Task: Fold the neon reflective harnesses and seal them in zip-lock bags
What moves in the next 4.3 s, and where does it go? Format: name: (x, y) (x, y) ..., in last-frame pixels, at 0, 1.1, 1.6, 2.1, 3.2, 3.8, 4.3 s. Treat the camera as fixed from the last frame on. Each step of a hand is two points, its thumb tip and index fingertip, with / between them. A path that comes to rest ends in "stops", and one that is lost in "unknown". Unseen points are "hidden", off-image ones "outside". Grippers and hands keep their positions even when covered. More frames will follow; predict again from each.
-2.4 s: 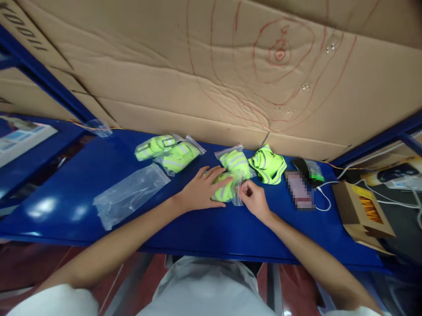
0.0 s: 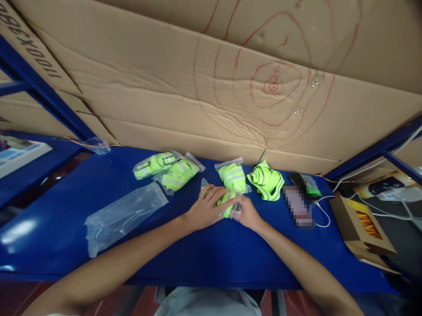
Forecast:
neon reflective harness: (227, 205) (233, 198) (231, 201) (230, 204) (269, 175) stops
clear zip-lock bag: (223, 202) (211, 196) (209, 197) (207, 198) (191, 180) (189, 184) (189, 184)
neon reflective harness: (233, 176) (233, 176) (233, 176) (233, 176) (233, 176) (225, 189) (228, 204)
clear zip-lock bag: (231, 174) (231, 174) (231, 174) (231, 174) (231, 174) (225, 186) (231, 203)
left hand: (225, 212)/(235, 200) (214, 203)/(222, 191) (210, 208)/(220, 195) (208, 208)/(219, 197) (199, 193)/(207, 174) (219, 201)/(216, 184) (214, 218)/(227, 213)
right hand: (224, 212)/(225, 206) (242, 196)/(238, 194) (240, 203)/(236, 200) (241, 208)/(236, 201) (280, 179)/(294, 171) (226, 209)/(238, 184) (253, 195)/(252, 196)

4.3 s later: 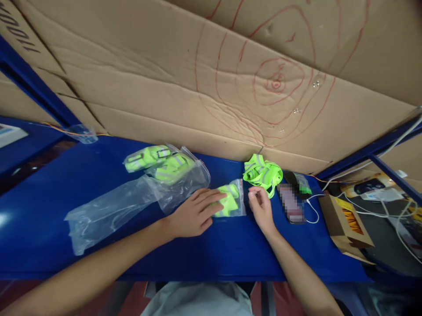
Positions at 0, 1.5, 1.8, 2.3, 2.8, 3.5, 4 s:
neon reflective harness: (227, 200) (214, 201) (213, 200) (210, 197) (218, 195) (219, 202) (222, 210)
clear zip-lock bag: (229, 199) (220, 203) (219, 202) (218, 202) (223, 199) (221, 201) (224, 205)
left hand: (210, 214)/(224, 209) (226, 226)/(217, 228) (223, 224)/(217, 229) (218, 209)/(211, 218) (225, 207)/(216, 211) (219, 217)/(221, 190) (224, 227)/(229, 205)
right hand: (250, 192)/(249, 193) (226, 222)/(230, 225) (226, 222)/(227, 223) (232, 213)/(236, 220) (237, 206)/(243, 215) (229, 205)/(228, 205) unknown

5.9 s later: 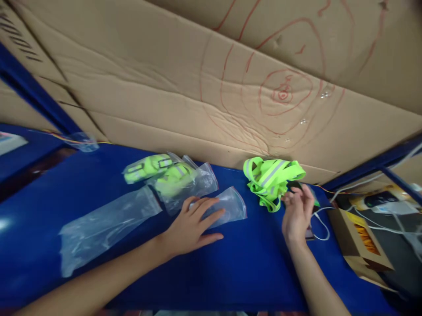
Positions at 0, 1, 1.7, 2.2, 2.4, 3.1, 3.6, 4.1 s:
clear zip-lock bag: (224, 207) (218, 208) (215, 222) (217, 220) (218, 223) (258, 260) stops
neon reflective harness: (174, 178) (182, 177) (182, 172) (179, 177) (191, 169) (228, 194) (216, 252) (214, 257)
clear zip-lock bag: (176, 176) (183, 174) (185, 171) (182, 175) (194, 166) (230, 194) (220, 251) (217, 256)
left hand: (220, 231)/(223, 211) (177, 182)/(177, 164) (197, 177)/(190, 166) (193, 176)/(194, 163) (202, 172)/(207, 153) (224, 204)/(246, 182) (216, 267)/(230, 228) (226, 291)/(227, 238)
right hand: (295, 194)/(303, 187) (228, 230)/(224, 217) (220, 224)/(221, 220) (216, 212)/(221, 219) (224, 207)/(221, 210) (244, 190)/(241, 195) (236, 242)/(234, 249) (236, 246)/(234, 257)

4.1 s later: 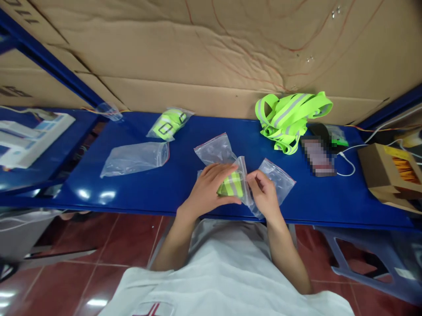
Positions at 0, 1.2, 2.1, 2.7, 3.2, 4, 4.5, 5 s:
clear zip-lock bag: (232, 183) (221, 178) (227, 185) (225, 179) (228, 178) (228, 176) (225, 184) (223, 184)
left hand: (242, 204)/(239, 169) (227, 177)/(222, 189) (231, 209)/(239, 179) (234, 196)/(253, 173) (237, 186)/(262, 180) (240, 190)/(272, 189) (234, 189)/(261, 181) (241, 198)/(269, 193)
right hand: (248, 175)/(247, 184) (245, 181)/(248, 188) (237, 188)/(239, 189) (241, 188)/(244, 175) (239, 192)/(241, 180) (240, 188)/(242, 174) (239, 198)/(245, 175) (241, 195)/(244, 176)

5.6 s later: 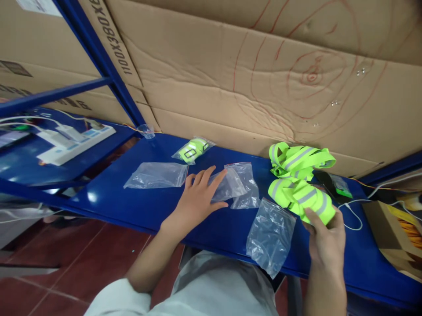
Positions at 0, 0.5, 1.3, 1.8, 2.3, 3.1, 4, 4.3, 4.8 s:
clear zip-lock bag: (245, 184) (245, 184) (245, 184) (245, 184) (214, 155) (215, 149) hidden hidden hidden
clear zip-lock bag: (270, 236) (272, 240) (231, 191) (235, 188) (212, 158) (204, 167) (219, 146) hidden hidden
neon reflective harness: (303, 198) (279, 178) stops
clear zip-lock bag: (225, 185) (197, 191) (197, 191) (197, 191) (197, 191) (197, 191) (211, 157) (210, 159) hidden
bagged neon harness with black buckles: (193, 150) (199, 147) (195, 149) (206, 168) (157, 151) (141, 147) (121, 154) (165, 144) (196, 167)
long clear zip-lock bag: (157, 176) (157, 176) (157, 176) (157, 176) (157, 176) (157, 176) (158, 145) (193, 135) (210, 151)
left hand: (223, 202)/(225, 172) (208, 155)/(201, 138) (198, 166)/(187, 142) (207, 178)/(201, 164) (161, 161)/(152, 144) (148, 158)/(128, 141) (115, 144)/(126, 145) (157, 136)/(166, 133) (192, 160)/(198, 159)
right hand: (306, 207)/(321, 201) (266, 236)/(269, 211) (211, 195)/(220, 178) (229, 193)/(228, 186) (201, 161)/(205, 156) (199, 169)/(202, 153) (214, 161)/(202, 150) (220, 151)/(218, 138) (209, 161)/(214, 150)

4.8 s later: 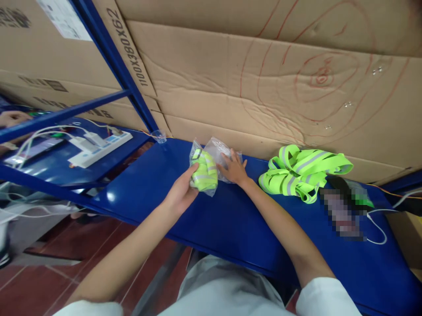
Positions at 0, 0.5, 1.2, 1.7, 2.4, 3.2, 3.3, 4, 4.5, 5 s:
bagged neon harness with black buckles: (204, 170) (184, 175) (249, 197) (239, 193) (237, 194) (244, 191) (244, 193) (245, 197) (248, 205) (249, 203)
long clear zip-lock bag: (218, 154) (200, 152) stops
left hand: (200, 163)/(206, 162) (183, 172)/(180, 162) (252, 222)/(263, 189) (251, 207)/(247, 200) (248, 203)/(246, 207) (242, 191)/(240, 193) (246, 197)/(245, 197) (248, 212)/(253, 182) (251, 218)/(260, 200) (248, 222)/(259, 191)
right hand: (216, 164)/(221, 154) (206, 148)/(207, 146) (266, 189)/(262, 187) (254, 198)/(253, 199) (250, 204)/(253, 208) (258, 201)/(261, 204) (258, 200)/(261, 201) (255, 197)/(254, 196) (248, 211)/(248, 207) (251, 208)/(253, 206)

